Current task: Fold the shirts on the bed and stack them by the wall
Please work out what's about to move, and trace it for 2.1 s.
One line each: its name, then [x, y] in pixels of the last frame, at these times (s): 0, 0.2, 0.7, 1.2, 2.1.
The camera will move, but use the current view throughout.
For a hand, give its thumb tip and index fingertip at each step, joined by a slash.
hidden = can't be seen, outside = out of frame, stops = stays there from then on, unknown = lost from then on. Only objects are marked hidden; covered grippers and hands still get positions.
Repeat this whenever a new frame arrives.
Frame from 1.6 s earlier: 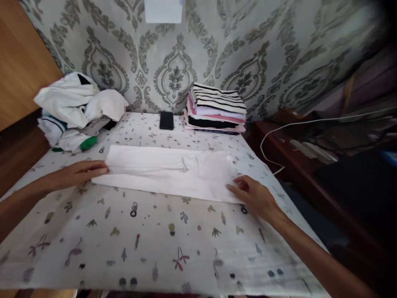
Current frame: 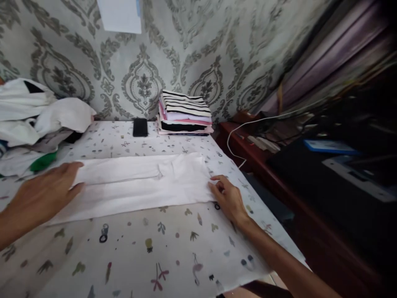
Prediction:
left hand: [98, 177]/[96, 166] [160, 162]/[159, 160] [179, 156]/[180, 157] [184, 155]/[184, 155] [167, 169]/[167, 164]
right hand: [210, 182]/[210, 181] [213, 189]/[213, 179] [221, 190]/[217, 182] [219, 192]/[215, 182] [191, 163]/[181, 157]

